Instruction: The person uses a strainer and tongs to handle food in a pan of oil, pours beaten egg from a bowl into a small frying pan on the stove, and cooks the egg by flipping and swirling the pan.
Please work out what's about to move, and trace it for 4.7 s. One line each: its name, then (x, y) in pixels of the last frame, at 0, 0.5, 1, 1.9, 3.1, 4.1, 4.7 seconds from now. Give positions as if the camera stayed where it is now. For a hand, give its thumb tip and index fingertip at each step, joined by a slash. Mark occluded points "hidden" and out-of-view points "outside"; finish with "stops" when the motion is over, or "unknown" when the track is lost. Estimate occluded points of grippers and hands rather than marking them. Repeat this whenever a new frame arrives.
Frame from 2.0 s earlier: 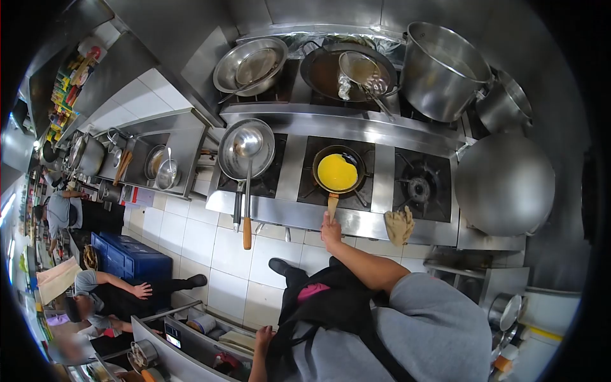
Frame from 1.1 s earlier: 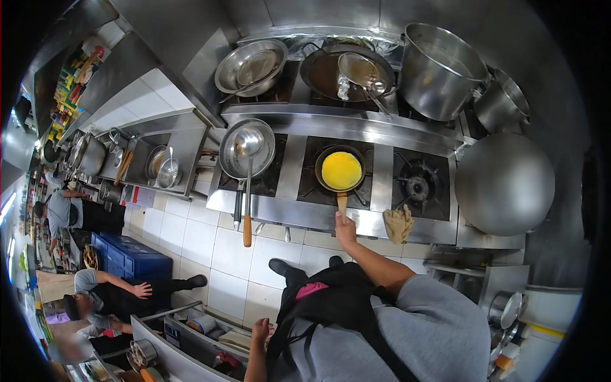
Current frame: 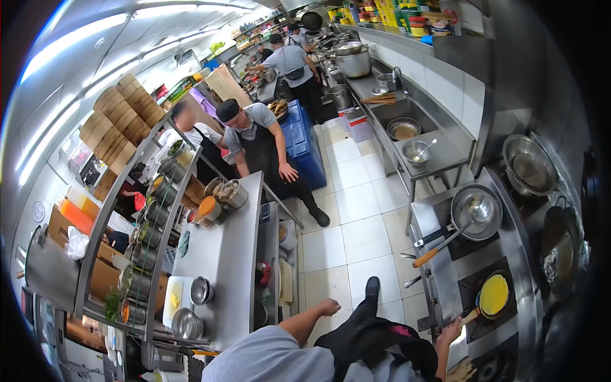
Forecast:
left hand: (340, 307)/(337, 309) (345, 302)/(342, 305) (341, 305)/(337, 309) (341, 306)/(339, 308) (346, 307)/(344, 307) (349, 305)/(348, 306) (354, 306)/(351, 307)
right hand: (461, 317)/(456, 324) (463, 319)/(458, 323) (462, 321)/(458, 323) (458, 321)/(452, 324) (456, 329)/(451, 334) (462, 321)/(459, 327) (466, 325)/(464, 330)

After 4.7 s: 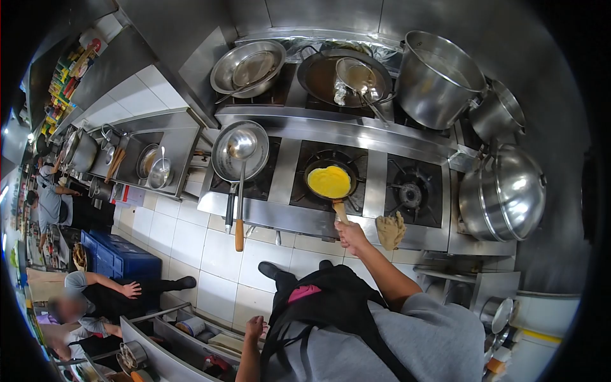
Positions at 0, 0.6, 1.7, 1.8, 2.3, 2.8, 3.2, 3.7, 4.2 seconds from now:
small frying pan with wooden handle: (330, 180) (326, 179) (330, 169) (330, 169) (325, 185) (326, 187) (327, 179) (327, 170) (330, 165)
right hand: (336, 223)/(341, 228) (339, 227)/(344, 233) (339, 232)/(343, 236) (338, 231)/(343, 235) (342, 226)/(351, 228) (343, 228)/(349, 232) (347, 228)/(354, 233) (353, 226)/(359, 226) (352, 225)/(357, 225)

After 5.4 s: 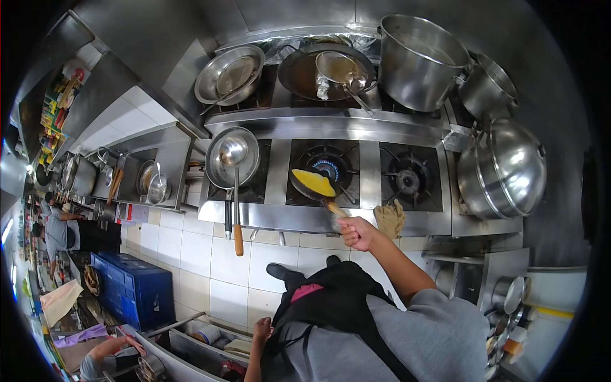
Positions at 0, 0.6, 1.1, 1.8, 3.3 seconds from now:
small frying pan with wooden handle: (313, 185) (326, 186) (336, 178) (337, 153) (318, 175)
right hand: (341, 219)/(350, 224) (354, 220)/(361, 223) (367, 213)/(373, 218) (371, 206)/(378, 207) (325, 215)/(323, 221)

